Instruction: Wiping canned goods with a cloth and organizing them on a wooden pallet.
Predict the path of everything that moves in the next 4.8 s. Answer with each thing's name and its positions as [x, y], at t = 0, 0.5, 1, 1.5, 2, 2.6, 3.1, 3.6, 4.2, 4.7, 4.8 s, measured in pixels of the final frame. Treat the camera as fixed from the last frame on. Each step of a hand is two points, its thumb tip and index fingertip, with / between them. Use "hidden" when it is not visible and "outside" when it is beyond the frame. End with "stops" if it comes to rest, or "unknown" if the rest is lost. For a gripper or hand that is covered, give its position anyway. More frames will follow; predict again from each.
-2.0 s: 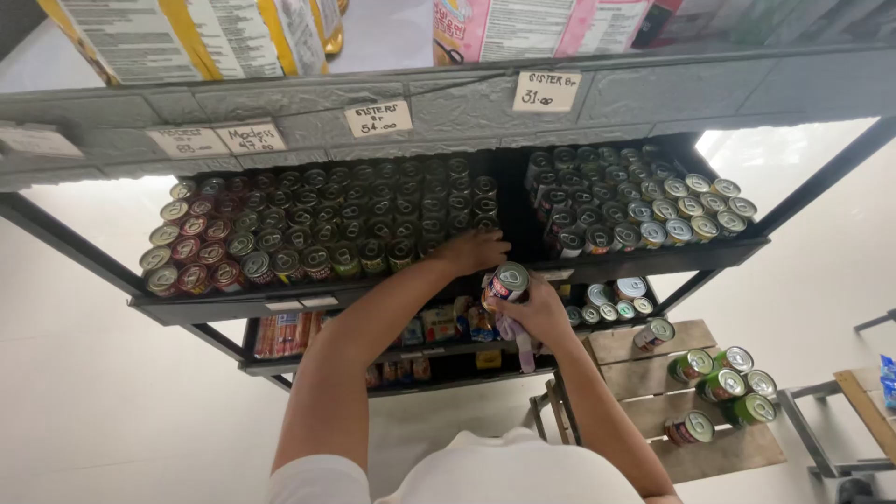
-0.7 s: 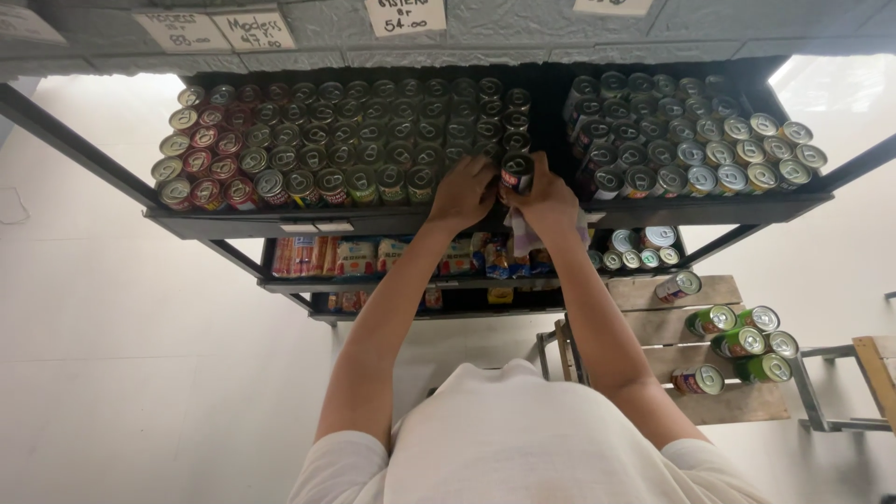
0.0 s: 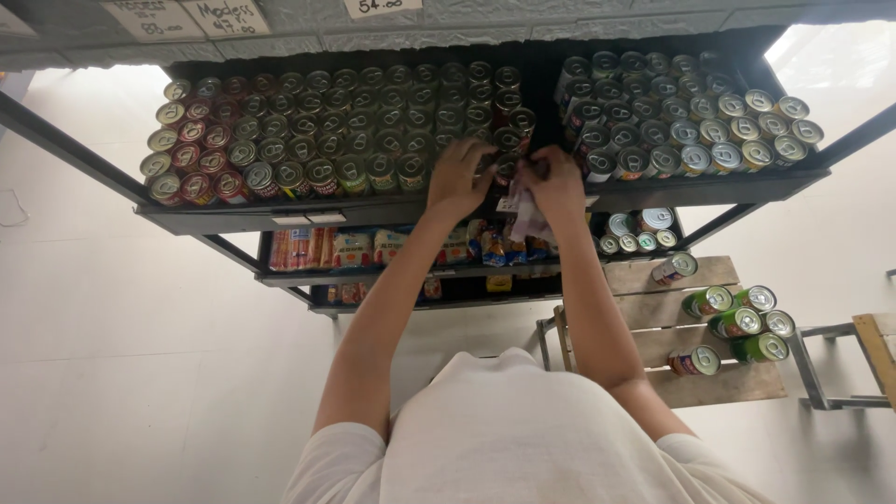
purple cloth: [526, 214] [428, 112] [407, 130] [407, 130] [425, 147] [567, 282] [794, 432] outside [853, 400] [746, 372] [743, 370]
white and purple labelled can: [694, 361] [694, 361] [694, 361] [694, 361] [694, 361] [694, 361] [694, 361] [728, 391] [729, 429] [647, 412] [643, 411]
left hand: [497, 167]/[497, 146] [433, 142]/[427, 100] [529, 157]/[508, 98] [521, 170]/[510, 132] [447, 157]/[441, 139] [574, 321]/[573, 307] [667, 410]/[670, 376] [768, 420]/[755, 382] [763, 402]/[749, 423] [663, 379]/[657, 388] [658, 372]/[654, 382]
right hand: [520, 164]/[532, 158] [553, 123]/[553, 120] [520, 78]/[531, 84] [488, 92]/[498, 79] [484, 151]/[489, 126] [584, 304]/[576, 291] [760, 437]/[826, 467] [848, 469]/outside [793, 390]/[778, 380] [687, 377]/[693, 364] [686, 378]/[693, 364]

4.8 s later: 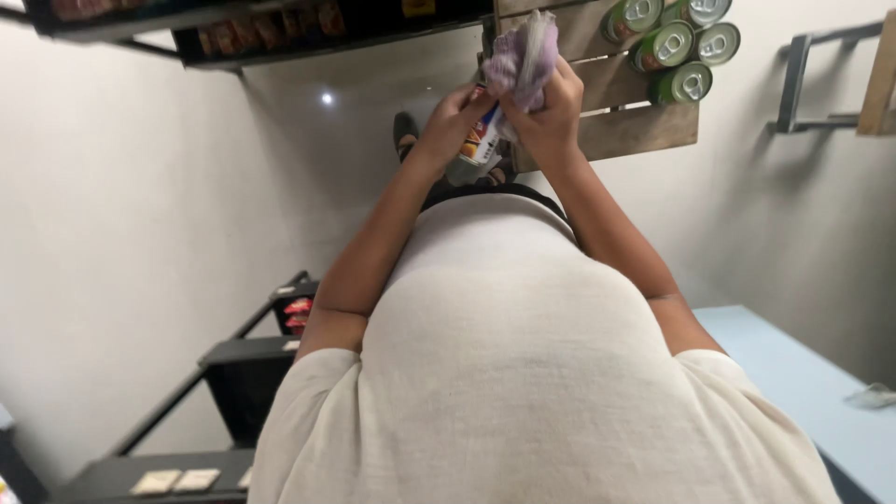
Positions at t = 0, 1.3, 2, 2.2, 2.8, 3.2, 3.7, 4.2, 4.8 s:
purple cloth: [522, 63] [726, 134] [681, 44] [644, 14] [311, 2] outside outside outside outside
white and purple labelled can: [479, 143] [591, 92] stops
green sardine can: [633, 15] [624, 38] [566, 145] [552, 132] outside outside [291, 46] outside outside
left hand: [488, 87]/[496, 103] [622, 64]/[673, 4] [601, 76]/[603, 23] [570, 85]/[567, 20] outside outside outside outside outside
right hand: [502, 91]/[511, 66] [681, 151]/[714, 141] [605, 94]/[644, 58] [619, 32]/[612, 34] [357, 95]/[354, 10] [279, 16]/[271, 24] outside outside outside

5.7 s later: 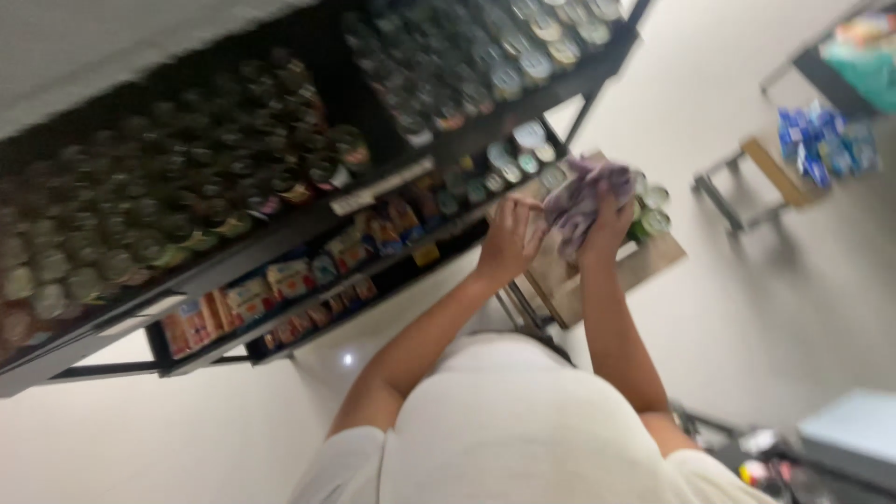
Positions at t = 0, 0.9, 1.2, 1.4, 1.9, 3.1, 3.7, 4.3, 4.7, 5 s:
purple cloth: [585, 196] [734, 221] [657, 181] [595, 183] [460, 235] [416, 272] [420, 229] [432, 195] [412, 180] [402, 185]
green sardine can: hidden [625, 194] [630, 233] [588, 242] [496, 272] [454, 294] [392, 242] [359, 152] [384, 126] [369, 139]
left hand: [546, 224]/[542, 211] [631, 208]/[627, 178] [631, 202]/[634, 196] [590, 204]/[585, 198] [457, 240]/[496, 230] [430, 261]/[445, 257] [411, 230]/[385, 229] [380, 148]/[345, 129] [329, 138]/[330, 101] [339, 146]/[345, 111]
right hand: [602, 183]/[612, 174] [771, 211]/[758, 202] [692, 189]/[635, 186] [621, 175]/[611, 194] [472, 233]/[472, 237] [406, 251]/[410, 258] [421, 242]/[411, 223] [417, 165]/[419, 158] [382, 152]/[386, 104] [365, 163]/[382, 103]

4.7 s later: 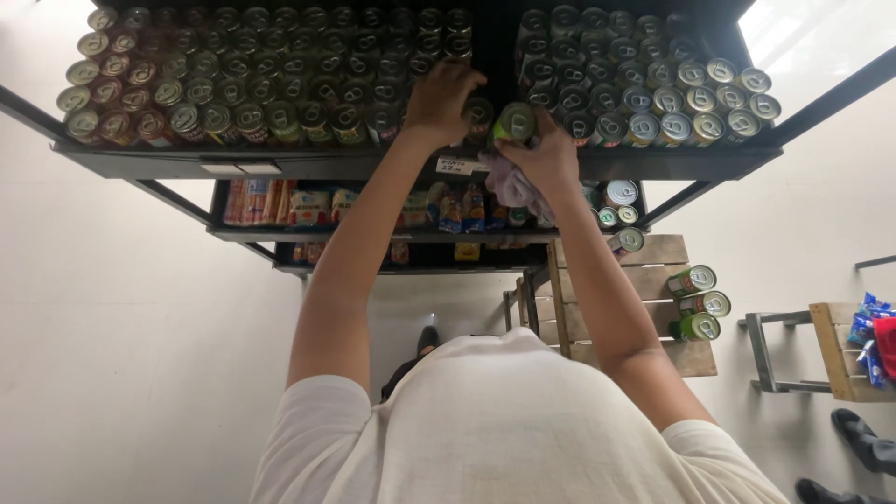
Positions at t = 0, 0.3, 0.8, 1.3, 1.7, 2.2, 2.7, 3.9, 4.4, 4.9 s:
purple cloth: [511, 183] [498, 184] [519, 182] [593, 221] [733, 327] [818, 374] [802, 372] [713, 280] [588, 249] [571, 234]
green sardine can: [476, 116] [479, 121] [484, 130] [490, 139] [490, 139] hidden hidden hidden hidden hidden
green sardine can: [514, 126] [494, 130] [485, 135] [520, 135] stops
green sardine can: [697, 328] [697, 328] [697, 328] [697, 328] [714, 331] [733, 334] [722, 354] [651, 305] [581, 239] [559, 290]
left hand: [459, 112]/[479, 83] [459, 124]/[481, 98] [464, 120]/[487, 107] [577, 215]/[589, 205] [681, 314]/[688, 307] [705, 350]/[737, 329] [713, 368]/[731, 341] [665, 269]/[668, 294] [579, 233]/[593, 238] [577, 247]/[579, 258]
right hand: [502, 146]/[527, 109] [481, 148]/[521, 107] [479, 154]/[501, 121] [616, 202]/[611, 204] [781, 329]/[753, 338] [874, 392]/[844, 381] [846, 377]/[823, 374] [729, 272]/[730, 263] [568, 261]/[567, 261] [598, 218]/[585, 236]

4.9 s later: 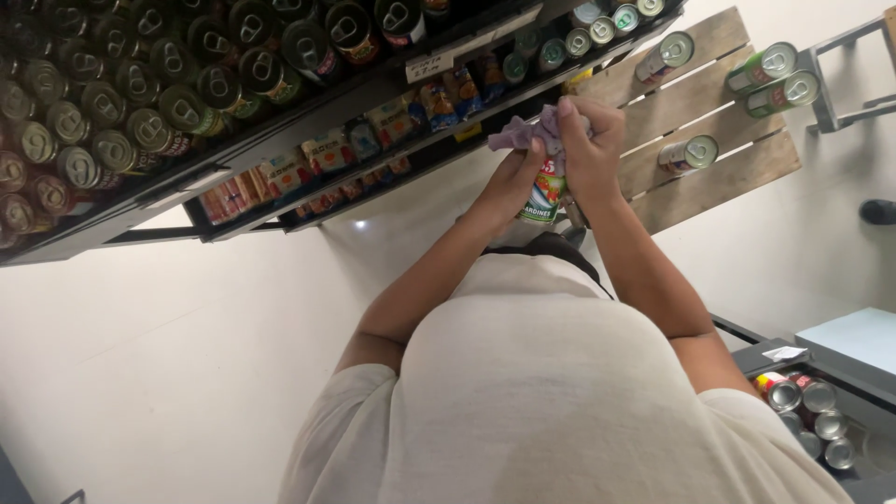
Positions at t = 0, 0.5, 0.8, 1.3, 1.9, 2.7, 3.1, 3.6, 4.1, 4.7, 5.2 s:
purple cloth: [535, 132] [511, 141] [555, 116] [552, 103] [538, 60] [505, 33] [509, 30] [505, 30] [504, 7] [778, 92] outside
green sardine can: [441, 17] [441, 17] [441, 17] [441, 17] outside outside outside hidden hidden hidden hidden
green sardine can: [543, 189] [533, 152] [527, 126] [499, 94] outside outside outside outside outside outside outside
left hand: [547, 144]/[557, 143] [481, 97]/[530, 104] [483, 86]/[527, 87] [495, 70]/[478, 49] outside outside outside outside outside [681, 96]/[702, 78] [748, 98]/[775, 84]
right hand: [560, 103]/[553, 127] [513, 179]/[502, 145] [565, 128]/[554, 97] [539, 82]/[543, 81] [528, 26]/outside outside outside [470, 1]/outside outside [816, 67]/[817, 65] outside

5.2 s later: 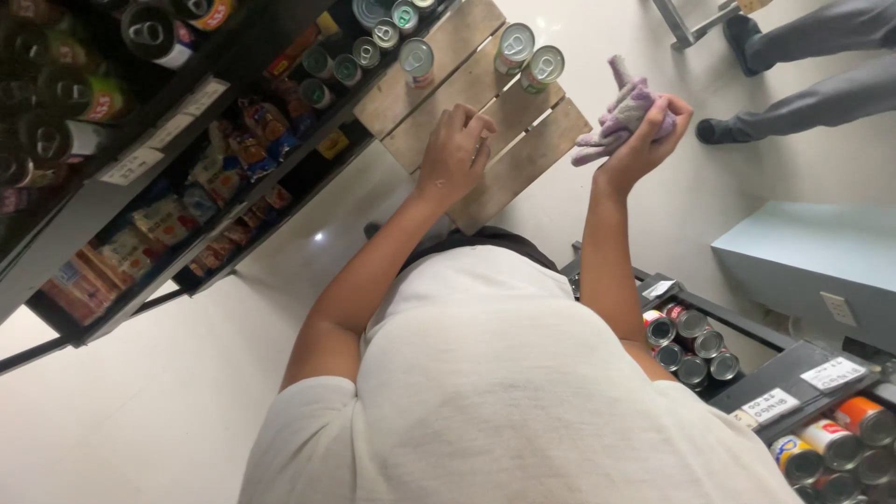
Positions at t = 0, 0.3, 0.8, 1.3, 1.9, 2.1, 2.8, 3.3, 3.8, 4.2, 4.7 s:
purple cloth: [624, 119] [599, 96] [607, 108] [537, 167] [400, 292] [383, 302] [357, 290] [303, 289] [323, 189] [212, 290] [218, 286]
green sardine can: [542, 67] [542, 67] [542, 67] [525, 222] [392, 314] [389, 323] [372, 333] [345, 309] [311, 278] [281, 307] [117, 289]
left hand: [480, 145]/[492, 130] [521, 119]/[528, 78] [512, 137]/[537, 95] [535, 228]/[537, 188] [413, 281]/[413, 240] [371, 269]/[405, 267] [358, 272]/[397, 280] [274, 227]/[339, 233] [263, 253]/[321, 246] [243, 280]/[263, 256] [104, 295]/[65, 244]
right hand: [664, 106]/[654, 104] [627, 81]/[619, 79] [627, 89]/[618, 94] [529, 163]/[539, 165] [386, 322]/[394, 269] [372, 308]/[397, 295] [343, 297]/[367, 278] [293, 331]/[284, 288] [350, 204]/[350, 192] [192, 275]/[201, 269] [178, 290]/[163, 221]

